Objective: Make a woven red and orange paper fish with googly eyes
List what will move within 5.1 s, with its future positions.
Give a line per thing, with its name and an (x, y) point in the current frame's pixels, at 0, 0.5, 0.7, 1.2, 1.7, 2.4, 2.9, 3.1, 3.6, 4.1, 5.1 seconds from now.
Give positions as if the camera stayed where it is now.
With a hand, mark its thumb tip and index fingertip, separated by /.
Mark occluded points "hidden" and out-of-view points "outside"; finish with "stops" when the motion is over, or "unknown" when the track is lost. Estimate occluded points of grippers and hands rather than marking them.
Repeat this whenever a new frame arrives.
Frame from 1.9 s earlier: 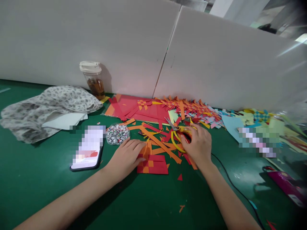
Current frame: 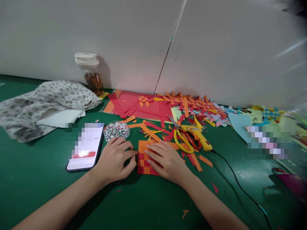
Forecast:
left hand: (134, 156)/(139, 154) (135, 161)/(138, 155) (134, 161)/(138, 157) (134, 161)/(138, 156) (138, 165)/(143, 164) (135, 167)/(142, 165) (135, 172)/(144, 166) (134, 172)/(144, 166) (134, 167)/(145, 160) (142, 169)/(143, 157) (142, 169)/(138, 166)
right hand: (150, 161)/(145, 153) (149, 162)/(144, 156) (148, 164)/(142, 155) (147, 166)/(142, 155) (150, 161)/(145, 145) (152, 161)/(150, 144) (156, 164)/(155, 139) (156, 164)/(156, 137) (159, 159)/(158, 140) (154, 163)/(150, 145) (151, 163)/(146, 143)

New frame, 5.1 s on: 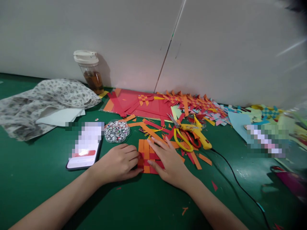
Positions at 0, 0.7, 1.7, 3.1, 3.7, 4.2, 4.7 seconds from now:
yellow hot glue gun: (193, 131) (193, 131) (167, 132) (164, 135) (163, 136) (166, 133) (165, 134)
left hand: (142, 168)/(138, 164) (142, 167)/(144, 160) (144, 168)/(147, 162) stops
right hand: (151, 161)/(146, 142) (159, 158)/(156, 145) (174, 141)/(174, 130) (172, 144)/(170, 133) stops

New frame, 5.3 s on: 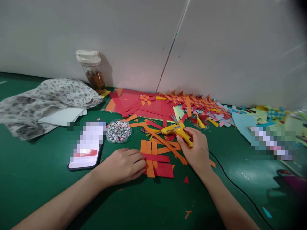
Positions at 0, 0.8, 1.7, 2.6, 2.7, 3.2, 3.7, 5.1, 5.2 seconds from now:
long orange paper strip: (166, 144) (166, 144) (166, 144) (166, 144) (166, 144) (166, 144) (166, 146) (207, 148) (209, 154)
right hand: (180, 138)/(184, 131) (157, 168)/(148, 158) (161, 159)/(154, 152) (162, 154)/(152, 146) (164, 152)/(154, 144) (158, 154)/(150, 140) (165, 151)/(159, 137) (214, 135)/(232, 122) (205, 136)/(208, 123)

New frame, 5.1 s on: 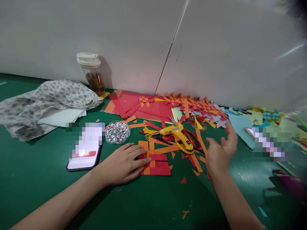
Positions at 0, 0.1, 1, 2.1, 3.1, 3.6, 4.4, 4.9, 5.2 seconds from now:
long orange paper strip: (204, 148) (213, 158) stops
left hand: (143, 168)/(152, 161) (143, 168)/(152, 162) (142, 168)/(149, 161) (144, 169)/(151, 163) (143, 169)/(151, 157) (143, 169)/(151, 158) (144, 168)/(147, 163) (159, 163)/(148, 155) (158, 163)/(155, 155)
right hand: (210, 136)/(228, 123) (202, 136)/(205, 124) (161, 153)/(154, 146) (154, 151)/(151, 142) (157, 158)/(162, 157) (160, 156)/(161, 157) (176, 139)/(179, 132) (177, 139)/(182, 130) (178, 139)/(182, 132)

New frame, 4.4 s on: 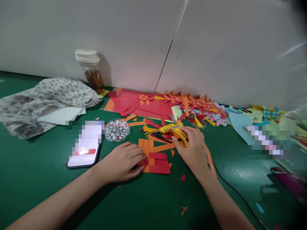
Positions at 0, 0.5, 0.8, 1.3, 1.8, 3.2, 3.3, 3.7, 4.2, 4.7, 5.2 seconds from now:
red and orange woven paper piece: (152, 160) (155, 163) (156, 163) (158, 163) (160, 164) (153, 161) stops
yellow hot glue gun: (176, 130) (177, 131) (177, 131) (177, 131) (178, 132) (178, 131) (177, 130) (178, 131) (182, 128) (173, 138) (171, 139)
left hand: (144, 166)/(146, 161) (158, 161)/(148, 153) (157, 161)/(154, 152) (160, 161)/(158, 155) (158, 160)/(159, 157) (150, 180)/(154, 156) (154, 182)/(158, 158) (162, 161)/(158, 153) (155, 153)/(152, 156) (150, 153)/(147, 157) (150, 153)/(147, 157)
right hand: (175, 137)/(178, 130) (176, 137)/(182, 128) (177, 138)/(181, 130) (177, 138)/(181, 130) (177, 137)/(181, 130) (167, 146)/(164, 146) (174, 141)/(173, 139) (177, 137)/(184, 130) (182, 136)/(192, 127) (176, 144)/(181, 138) (175, 144)/(181, 141)

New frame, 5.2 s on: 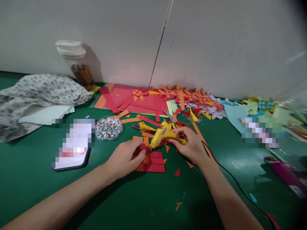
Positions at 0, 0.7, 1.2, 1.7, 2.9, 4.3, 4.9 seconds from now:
yellow hot glue gun: (166, 134) (165, 133) (164, 133) (164, 133) (177, 124) stops
left hand: (143, 150)/(140, 154) (141, 152)/(140, 155) (142, 152)/(140, 155) (141, 152)/(140, 155) (145, 160)/(150, 148) (146, 166)/(151, 154) (146, 169)/(150, 156)
right hand: (170, 139)/(176, 135) (170, 139)/(176, 137) (169, 140)/(175, 138) (169, 139)/(176, 139) (157, 158)/(154, 150) (155, 168)/(152, 164) (165, 151)/(153, 146)

